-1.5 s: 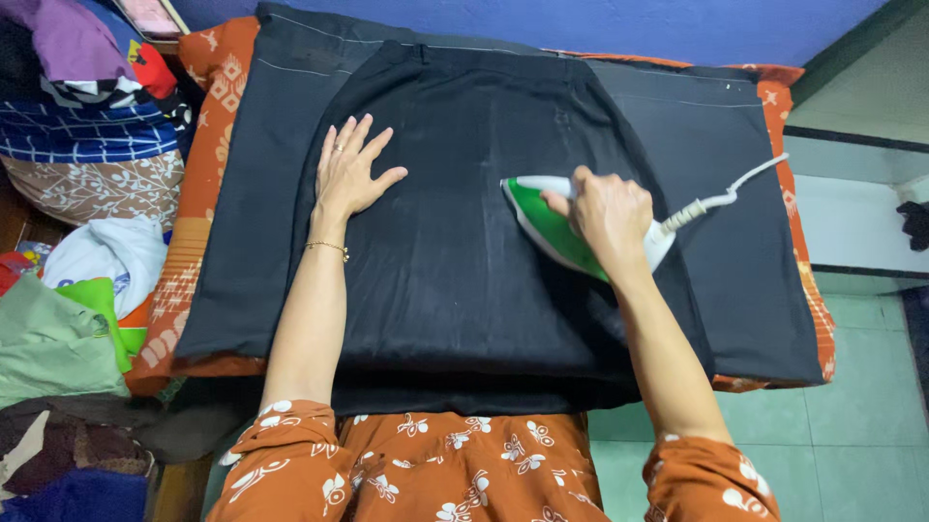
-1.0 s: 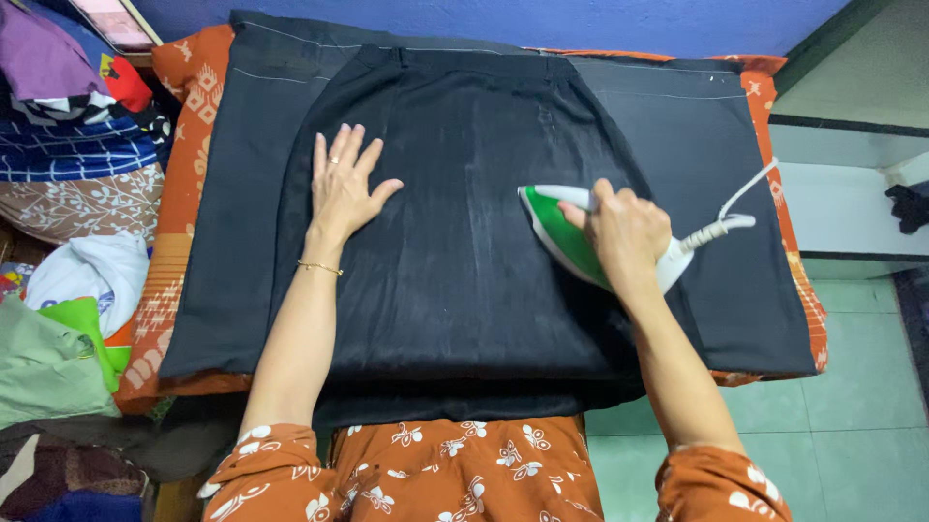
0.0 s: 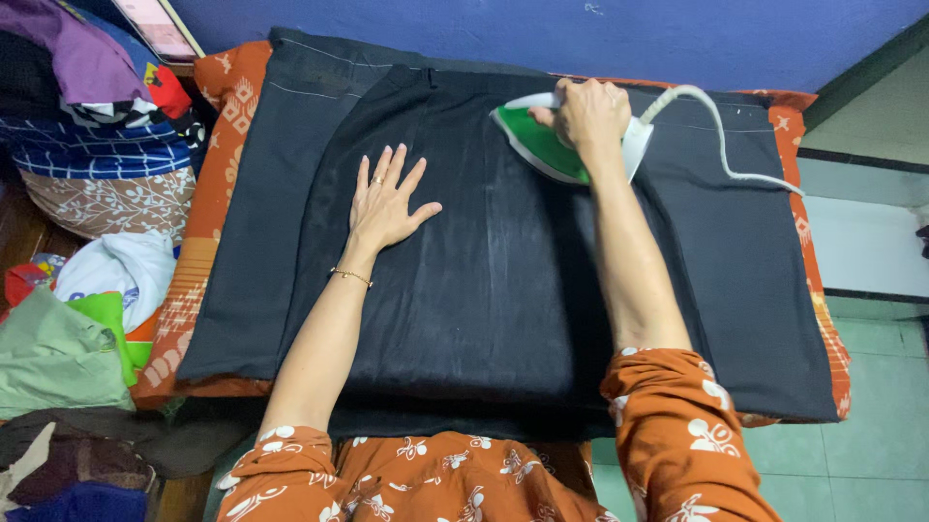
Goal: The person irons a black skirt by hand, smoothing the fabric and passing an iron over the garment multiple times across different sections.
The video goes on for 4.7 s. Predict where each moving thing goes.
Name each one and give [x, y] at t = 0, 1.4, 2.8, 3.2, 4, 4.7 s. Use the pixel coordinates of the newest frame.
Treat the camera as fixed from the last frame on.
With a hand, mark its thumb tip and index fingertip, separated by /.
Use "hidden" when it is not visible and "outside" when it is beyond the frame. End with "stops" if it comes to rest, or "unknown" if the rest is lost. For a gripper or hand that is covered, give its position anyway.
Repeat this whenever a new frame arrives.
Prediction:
green and white iron: [566, 139] [613, 171] [535, 235] [529, 299] [589, 274] [588, 160]
left hand: [441, 207]/[423, 159] [441, 205]/[422, 158] [428, 188]/[417, 158] stops
right hand: [529, 114]/[563, 98] [576, 140]/[620, 135] [491, 211]/[531, 200] [484, 290]/[525, 273] [548, 246]/[597, 247] [551, 123]/[592, 123]

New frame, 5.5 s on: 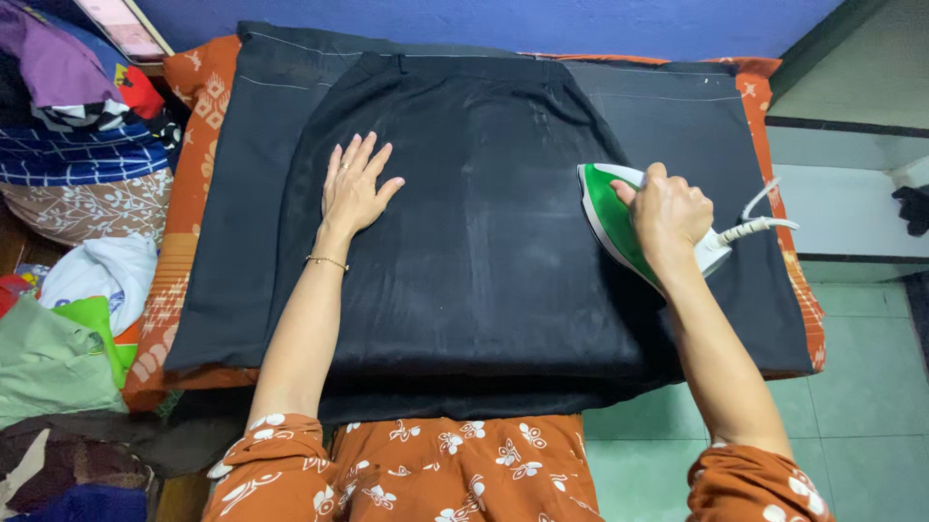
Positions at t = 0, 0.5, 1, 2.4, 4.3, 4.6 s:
green and white iron: [644, 229] [628, 151] [615, 173] [558, 195] [558, 211] [488, 223]
left hand: [401, 181]/[388, 146] [398, 181]/[383, 145] [396, 181]/[382, 144] [400, 180]/[386, 145] outside [359, 209]/[353, 202]
right hand: [611, 188]/[657, 192] [597, 115]/[639, 114] [577, 138]/[619, 138] [517, 171]/[550, 158] [518, 203]/[550, 178] [445, 218]/[479, 190]

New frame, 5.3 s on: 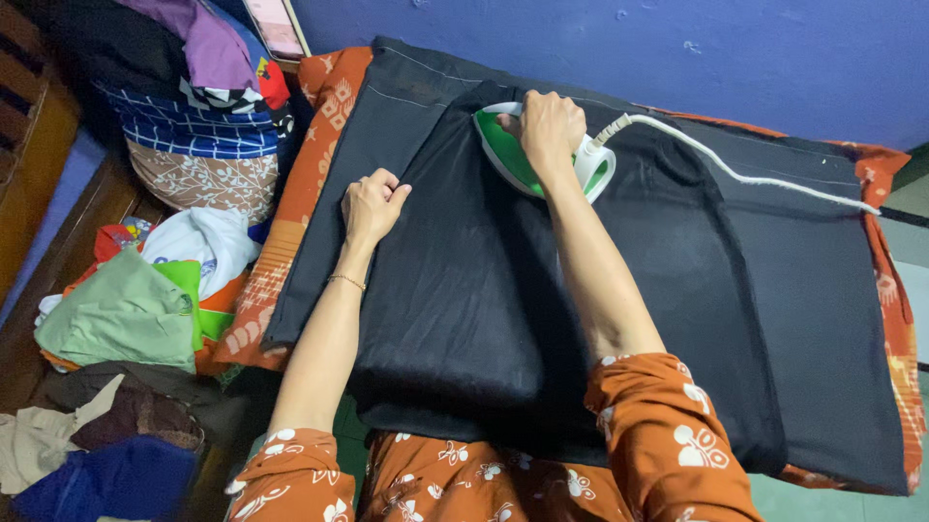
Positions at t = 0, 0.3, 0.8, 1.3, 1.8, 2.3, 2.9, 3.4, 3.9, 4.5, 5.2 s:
green and white iron: [537, 149] [509, 193] [509, 159] [489, 222] [508, 161] [513, 184] [477, 233] [474, 291] [539, 286] [580, 182] [639, 205]
left hand: [407, 187]/[394, 186] [405, 183]/[394, 188] [404, 188]/[390, 190] [398, 204]/[384, 206] [389, 207]/[378, 213] [397, 191]/[384, 195] [399, 190]/[390, 186] [398, 184]/[388, 184] [458, 210]/[453, 183] [469, 218]/[459, 175] [473, 221]/[459, 173]
right hand: [497, 119]/[534, 116] [468, 179]/[500, 157] [469, 131]/[504, 125] [445, 204]/[484, 190] [469, 133]/[503, 128] [472, 157]/[504, 147] [431, 214]/[466, 201] [427, 292]/[458, 264] [495, 264]/[536, 261] [545, 151]/[579, 148] [603, 170]/[645, 173]

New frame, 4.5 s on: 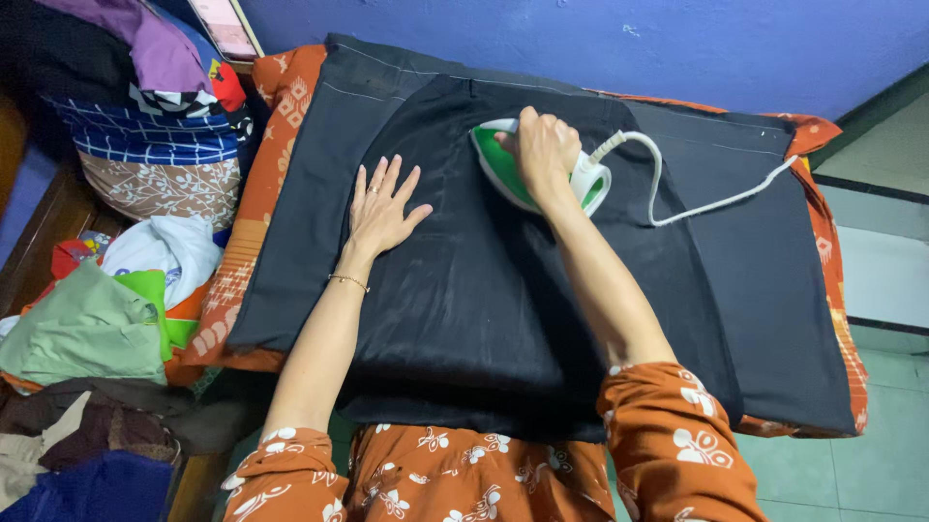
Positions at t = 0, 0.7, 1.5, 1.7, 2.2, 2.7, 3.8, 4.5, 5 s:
green and white iron: [534, 167] [591, 186] [607, 222] [608, 255] [569, 305] [518, 205] [605, 219] [649, 176] [663, 164]
left hand: [429, 209]/[416, 167] [433, 212]/[415, 165] [431, 207]/[415, 165] [432, 205]/[414, 163] [441, 196]/[428, 161] [429, 179]/[424, 159] [446, 198]/[425, 161] [455, 210]/[444, 170] [456, 209]/[442, 170]
right hand: [498, 138]/[530, 133] [555, 153]/[595, 153] [573, 186]/[611, 185] [572, 220]/[612, 217] [525, 282]/[569, 275] [477, 174]/[512, 172] [567, 187]/[613, 190] [618, 139]/[656, 140] [628, 133]/[674, 131]

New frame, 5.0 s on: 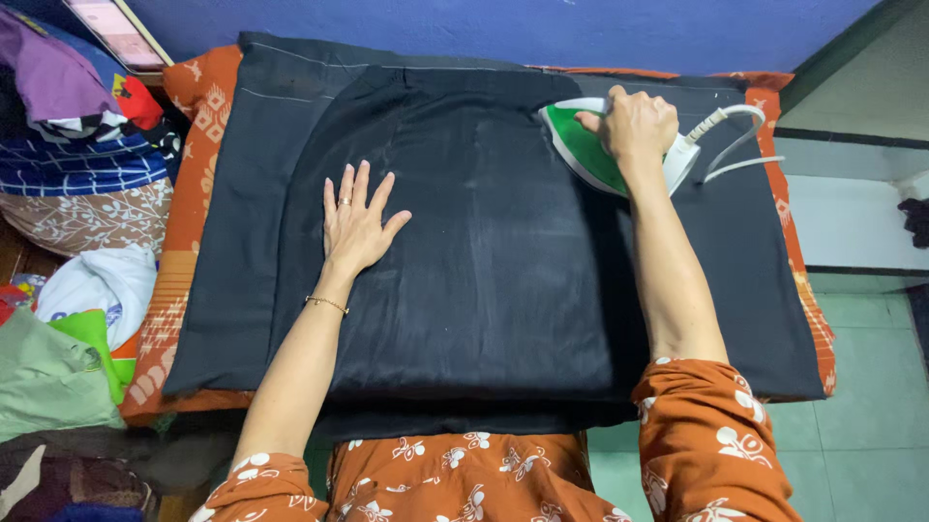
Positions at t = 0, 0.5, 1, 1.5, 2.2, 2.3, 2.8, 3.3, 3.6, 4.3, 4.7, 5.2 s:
green and white iron: [613, 146] [571, 141] [562, 171] [585, 279] [571, 200] [566, 180] [586, 154] [643, 247] [655, 263] [623, 164] [612, 185] [569, 204]
right hand: [575, 119]/[620, 113] [529, 122]/[569, 104] [523, 143]/[563, 136] [543, 257]/[591, 251] [528, 173]/[574, 171] [524, 151]/[568, 147] [552, 119]/[588, 121] [610, 207]/[657, 214] [621, 225]/[669, 235] [592, 124]/[630, 127] [577, 149]/[620, 149] [527, 177]/[568, 171]

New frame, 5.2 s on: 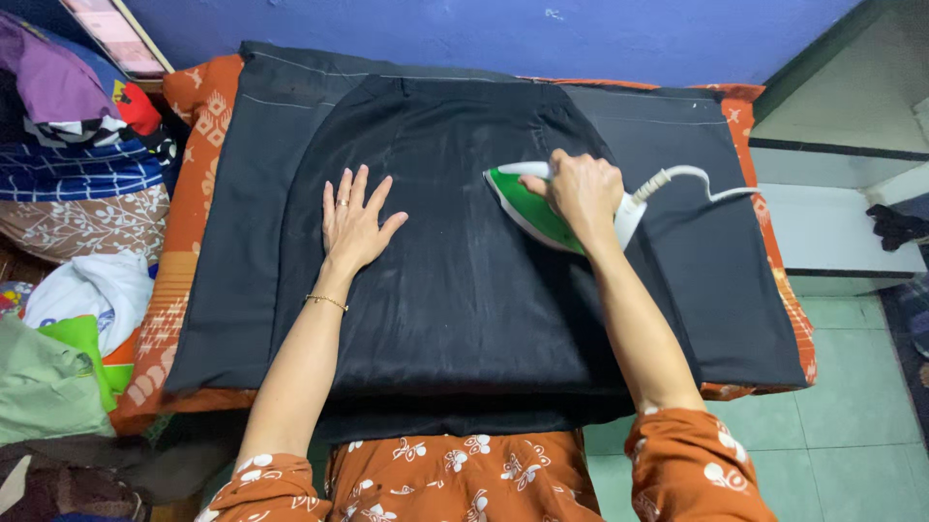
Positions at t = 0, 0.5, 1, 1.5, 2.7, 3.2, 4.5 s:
green and white iron: [560, 207] [545, 140] [600, 168] [558, 146] [522, 239] [513, 266] [562, 220]
right hand: [519, 181]/[559, 175] [505, 113]/[546, 104] [566, 135]/[607, 132] [521, 123]/[562, 114] [478, 223]/[516, 205] [468, 255]/[505, 235] [522, 194]/[566, 190]

